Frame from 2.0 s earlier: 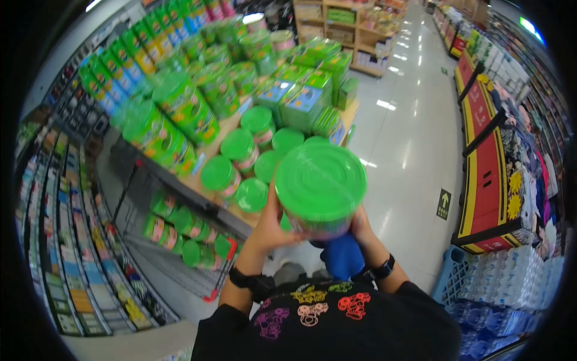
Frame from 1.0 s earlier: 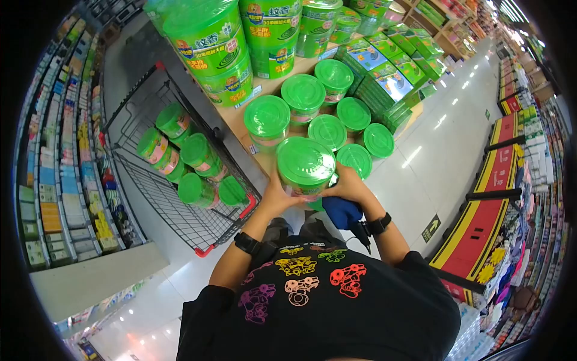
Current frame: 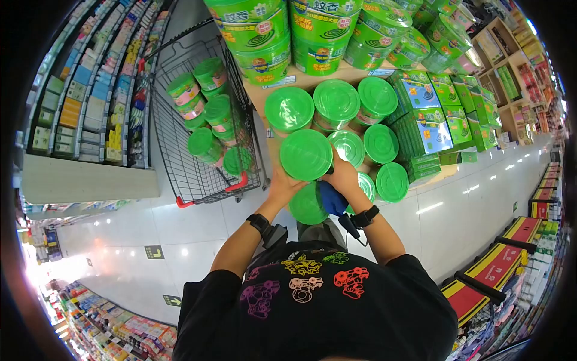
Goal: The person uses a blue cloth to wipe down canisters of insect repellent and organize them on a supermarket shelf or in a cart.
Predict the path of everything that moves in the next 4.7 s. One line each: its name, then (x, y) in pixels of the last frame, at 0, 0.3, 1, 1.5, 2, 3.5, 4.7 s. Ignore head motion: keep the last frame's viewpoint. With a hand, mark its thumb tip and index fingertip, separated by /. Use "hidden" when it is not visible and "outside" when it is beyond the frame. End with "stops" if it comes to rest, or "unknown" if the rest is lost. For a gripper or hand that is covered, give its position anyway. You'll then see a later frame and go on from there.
green-lidded canister with pink label: (219, 111) (219, 111) (219, 111) (219, 111) (219, 111) (184, 111) (188, 218)
blue cloth: (333, 198) (324, 213) (313, 191) (310, 208) (251, 200) (186, 143) (235, 262)
left hand: (306, 184)/(280, 152) (273, 196)/(248, 166) (246, 211)/(239, 191) (292, 171)/(275, 150) (230, 146)/(228, 143) (172, 113)/(177, 105) (159, 223)/(187, 209)
right hand: (321, 178)/(331, 142) (319, 190)/(340, 165) (314, 162)/(334, 156) (308, 171)/(334, 161) (234, 174)/(239, 160) (185, 126)/(203, 100) (236, 253)/(229, 211)

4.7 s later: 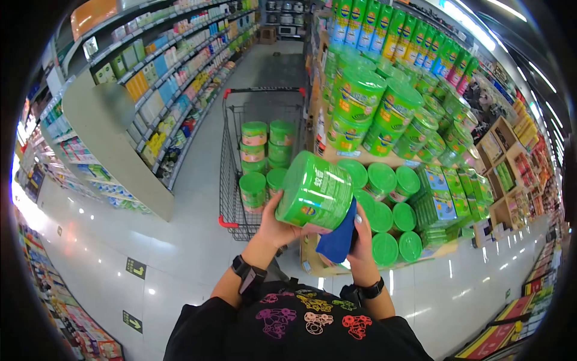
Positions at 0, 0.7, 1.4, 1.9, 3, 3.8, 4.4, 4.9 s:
green-lidded canister with pink label: (315, 193) (320, 189) (366, 202) (381, 209) (351, 218) (360, 229) (392, 249) (364, 276)
blue cloth: (338, 237) (355, 240) (378, 265) (361, 272) (354, 273) (359, 284) (373, 307) (340, 335)
left hand: (281, 190)/(312, 189) (299, 189)/(330, 192) (335, 187)/(355, 192) (349, 202)/(361, 170) (336, 220)/(335, 190) (343, 223)/(341, 204) (376, 247)/(380, 217) (334, 271)/(352, 239)
right hand: (356, 218)/(347, 197) (359, 250)/(352, 220) (360, 246)/(407, 198) (372, 243)/(387, 214) (375, 239)/(347, 239) (375, 240)/(355, 238) (407, 267)/(391, 260) (378, 298)/(369, 284)

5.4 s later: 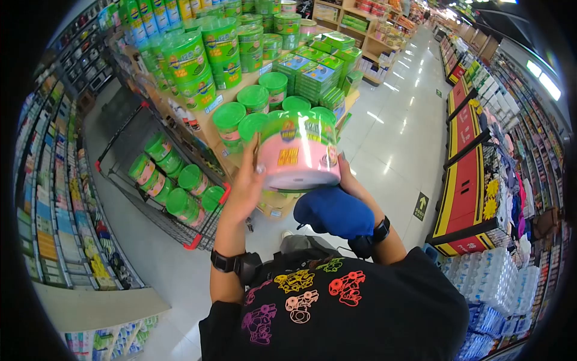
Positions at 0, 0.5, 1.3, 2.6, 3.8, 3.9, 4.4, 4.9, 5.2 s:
green-lidded canister with pink label: (298, 153) (292, 165) (298, 167) (287, 111) (280, 110) stops
blue cloth: (334, 212) (336, 219) (335, 200) (317, 115) (308, 126) (309, 125) (287, 140) (242, 198) (222, 208)
left hand: (264, 163)/(256, 134) (247, 160)/(252, 144) (269, 154)/(278, 156) (284, 108)/(273, 116) (281, 112)/(285, 120) (281, 114)/(285, 121) (296, 150)/(283, 135) (234, 197)/(242, 196) (212, 210)/(222, 207)
right hand: (336, 150)/(310, 157) (322, 195)/(320, 161) (316, 172)/(307, 161) (307, 112)/(294, 93) (299, 110)/(299, 100) (302, 109)/(302, 100) (282, 124)/(279, 116) (244, 203)/(233, 178) (221, 212)/(210, 193)

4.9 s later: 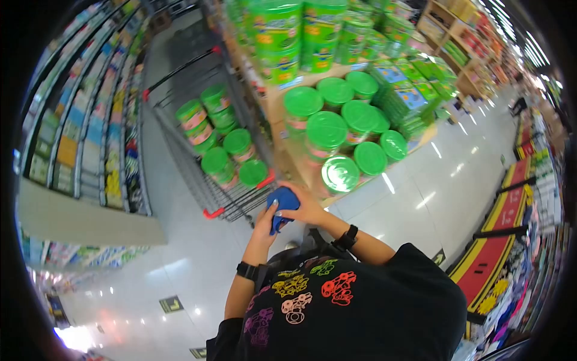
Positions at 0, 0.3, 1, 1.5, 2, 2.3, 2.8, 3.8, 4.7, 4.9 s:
green-lidded canister with pink label: (216, 163) (216, 163) (216, 163) (216, 163) (220, 168) (220, 166) (219, 150) (186, 180) (163, 262) (168, 270)
blue cloth: (282, 206) (257, 204) (237, 174) (225, 176) (215, 182) (213, 182) (213, 179) (212, 218) (158, 309) (163, 319)
left hand: (274, 201)/(282, 201) (246, 201)/(257, 199) (218, 176)/(220, 181) (202, 158)/(199, 166) (217, 160)/(218, 164) (217, 157)/(218, 159) (211, 144)/(210, 132) (169, 162)/(197, 166) (138, 223)/(178, 244) (127, 222)/(176, 242)
right hand: (281, 215)/(281, 183) (255, 210)/(250, 184) (232, 167)/(237, 164) (222, 166)/(231, 172) (215, 177)/(235, 162) (213, 178)/(232, 159) (212, 172)/(222, 156) (215, 202)/(222, 188) (164, 295)/(155, 272) (168, 300)/(172, 296)

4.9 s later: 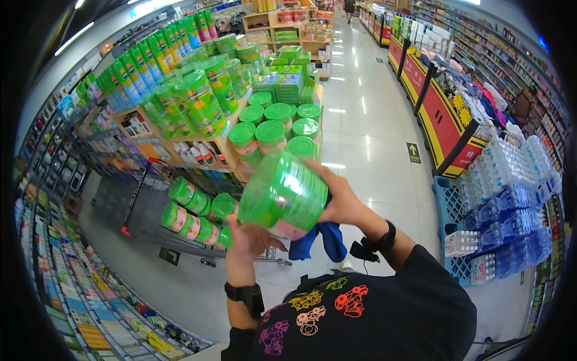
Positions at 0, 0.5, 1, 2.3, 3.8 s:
green-lidded canister with pink label: (284, 195) (299, 142) (325, 123) (369, 110) (303, 107)
blue cloth: (320, 239) (357, 196) (365, 172) (378, 155) (333, 116)
left hand: (224, 212)/(268, 197) (248, 156)/(283, 153) (286, 120)/(294, 111) (335, 97)/(350, 92) (297, 116)/(304, 115)
right hand: (306, 218)/(304, 158) (341, 189)/(330, 115) (349, 160)/(350, 98) (369, 143)/(393, 104) (323, 110)/(316, 109)

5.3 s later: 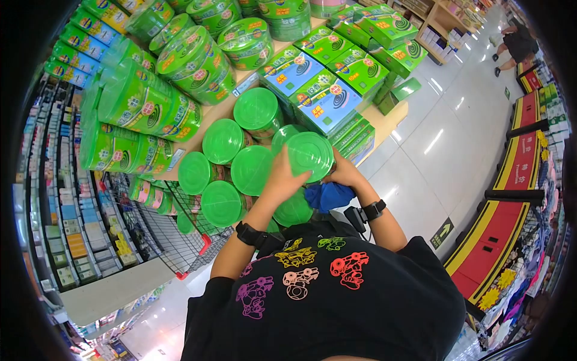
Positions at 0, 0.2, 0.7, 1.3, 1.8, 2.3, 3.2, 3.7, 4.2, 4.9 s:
green-lidded canister with pink label: (309, 158) (307, 158) (309, 160) (298, 144) (295, 144) (288, 147) stops
green-lidded canister with pink label: (186, 200) (186, 200) (186, 200) (186, 200) (186, 200) (186, 200) (186, 200) (186, 200) (184, 198) (171, 212)
blue cloth: (328, 196) (328, 197) (318, 205) (310, 187) (305, 194) (225, 261) (184, 263) (194, 250) (180, 221) (175, 232)
left hand: (307, 173)/(285, 145) (312, 176)/(293, 149) (306, 183)/(307, 132) (309, 168)/(281, 131) (304, 165)/(278, 132) (224, 265)/(216, 241) (182, 261)/(184, 259) (209, 255)/(212, 256) (173, 197)/(174, 196) (156, 211)/(159, 207)
right hand: (323, 182)/(327, 143) (324, 181)/(328, 144) (315, 189)/(331, 155) (308, 169)/(327, 148) (308, 175)/(323, 158) (221, 251)/(220, 244) (190, 264)/(181, 259) (194, 245)/(192, 238) (173, 214)/(182, 208) (173, 225)/(178, 203)

